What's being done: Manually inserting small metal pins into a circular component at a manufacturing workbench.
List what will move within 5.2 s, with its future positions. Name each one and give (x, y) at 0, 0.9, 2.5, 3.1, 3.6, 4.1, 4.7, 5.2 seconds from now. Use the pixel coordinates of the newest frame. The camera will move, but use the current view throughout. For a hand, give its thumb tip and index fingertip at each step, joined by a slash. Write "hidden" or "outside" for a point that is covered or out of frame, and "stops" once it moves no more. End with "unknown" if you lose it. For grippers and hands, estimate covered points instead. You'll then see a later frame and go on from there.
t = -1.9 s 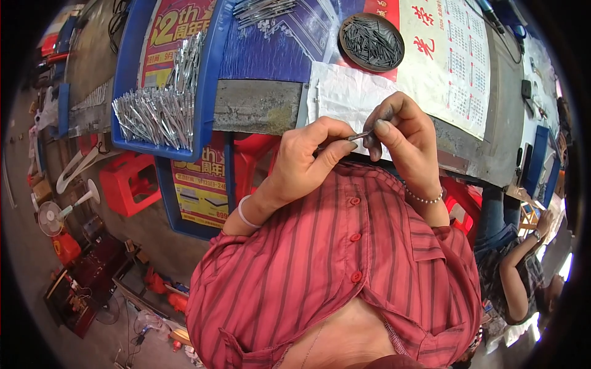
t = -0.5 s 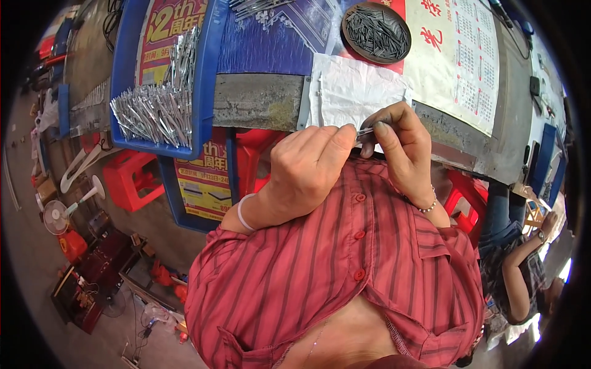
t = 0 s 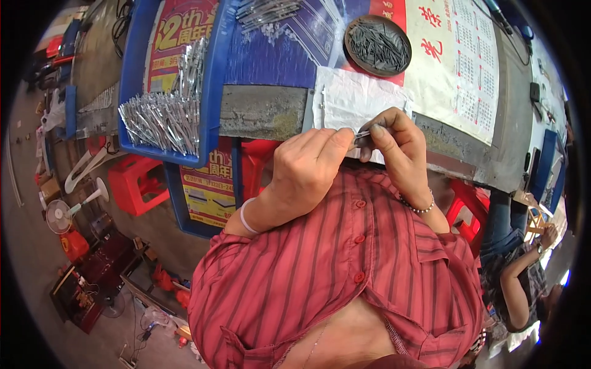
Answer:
left hand: (343, 146)/(347, 133) (277, 17)/(274, 5) (177, 76)/(178, 76) (193, 62)/(191, 60) (195, 71)/(191, 69) outside unknown
right hand: (375, 128)/(370, 132) (429, 73)/(396, 66) (392, 48)/(384, 34) (397, 71)/(389, 57) (389, 80)/(383, 68) (378, 90)/(369, 71) (381, 105)/(374, 91) (373, 107)/(367, 91)

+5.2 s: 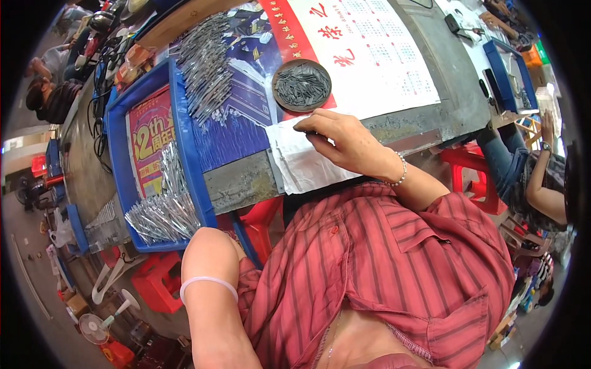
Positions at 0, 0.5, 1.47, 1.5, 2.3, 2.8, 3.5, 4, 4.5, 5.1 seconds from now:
slim silver metal rod: hidden (265, 182) (322, 179) (322, 179) (322, 179) (329, 180) (326, 175) (324, 173) (322, 171) (316, 168)
right hand: (313, 138)/(302, 129) (326, 131)/(320, 128) (346, 164)/(339, 150) (345, 164)/(339, 149) (342, 165)/(340, 151) (345, 174)/(342, 162) (337, 165)/(343, 167) (333, 167)/(339, 171) (330, 164)/(336, 168) (323, 160)/(331, 164)

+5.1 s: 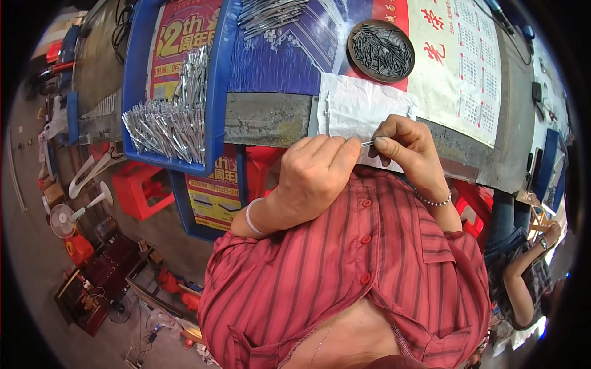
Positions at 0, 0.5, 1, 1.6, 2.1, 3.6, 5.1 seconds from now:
slim silver metal rod: (365, 144) (363, 140) (361, 134) (315, 36) (373, 95) (310, 27) hidden
left hand: (348, 156)/(352, 142) (345, 153)/(350, 138) (344, 146)/(348, 133) (306, 47)/(304, 38) (357, 104)/(363, 92) (303, 35)/(301, 29) (195, 79)/(187, 67)
right hand: (377, 141)/(380, 148) (373, 137)/(377, 145) (371, 130)/(373, 137) (402, 108)/(394, 107) (392, 89)/(386, 90) (390, 95)/(382, 97) (394, 43)/(397, 37)

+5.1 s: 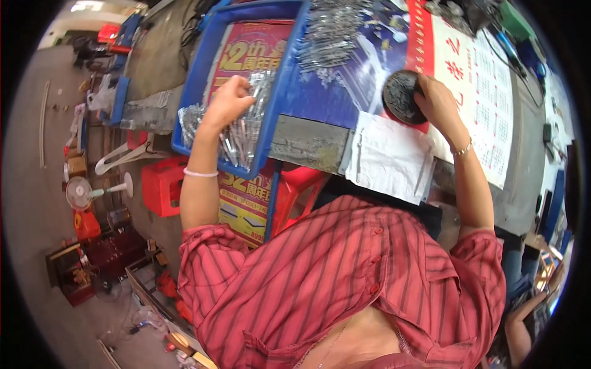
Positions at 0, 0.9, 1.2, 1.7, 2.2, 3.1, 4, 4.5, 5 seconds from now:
left hand: (251, 98)/(246, 86) (385, 173)/(391, 155) (381, 178)/(386, 164) (381, 184)/(386, 166) (377, 182)/(383, 163) (367, 175)/(376, 157) (328, 69)/(333, 64) (239, 96)/(237, 91) (255, 98)/(248, 97)
right hand: (420, 93)/(423, 87) (420, 146)/(415, 147) (412, 151)/(409, 150) (401, 164)/(402, 164) (406, 162)/(404, 164) (399, 152)/(396, 155) (408, 156)/(406, 149) (422, 111)/(423, 103) (419, 96)/(420, 90)

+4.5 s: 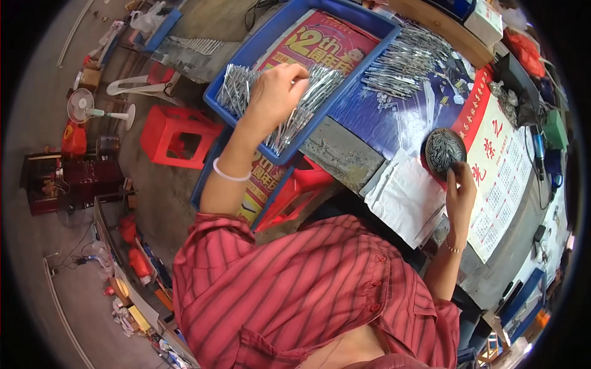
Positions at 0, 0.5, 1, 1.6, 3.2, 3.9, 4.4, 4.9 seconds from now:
slim silver metal rod: hidden hidden (315, 66) (403, 208) (407, 218) (407, 213) (406, 208) (394, 106)
left hand: (305, 80)/(304, 74) (311, 89)/(305, 85) (306, 76)/(308, 65) (393, 215)/(402, 204) (392, 220)/(401, 212) (391, 217)/(400, 208) (390, 211)/(399, 202) (388, 108)/(391, 103)
right hand: (451, 170)/(454, 164) (452, 156)/(454, 152) (452, 150)/(458, 149) (429, 203)/(433, 194) (423, 217)/(420, 217) (418, 211)/(415, 213) (419, 206)/(413, 208) (423, 209)/(420, 208)

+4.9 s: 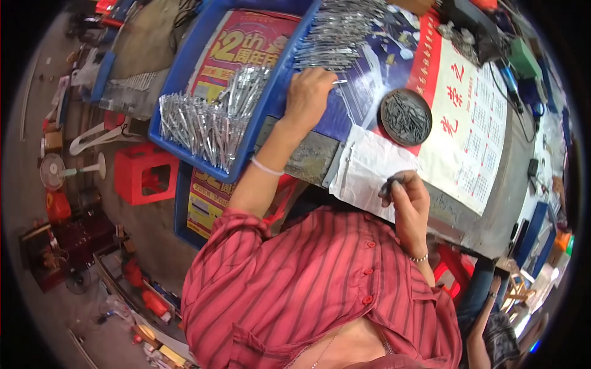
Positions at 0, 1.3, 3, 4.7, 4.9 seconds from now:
slim silver metal rod: hidden hidden (389, 187) (405, 193) (403, 194)
left hand: (332, 85)/(335, 80) (251, 87)/(246, 84) (390, 193)/(386, 146) unknown
right hand: (396, 184)/(392, 183) (415, 113)/(418, 105) (417, 153)/(408, 155) (438, 175)/(428, 173) (436, 174)/(427, 174)

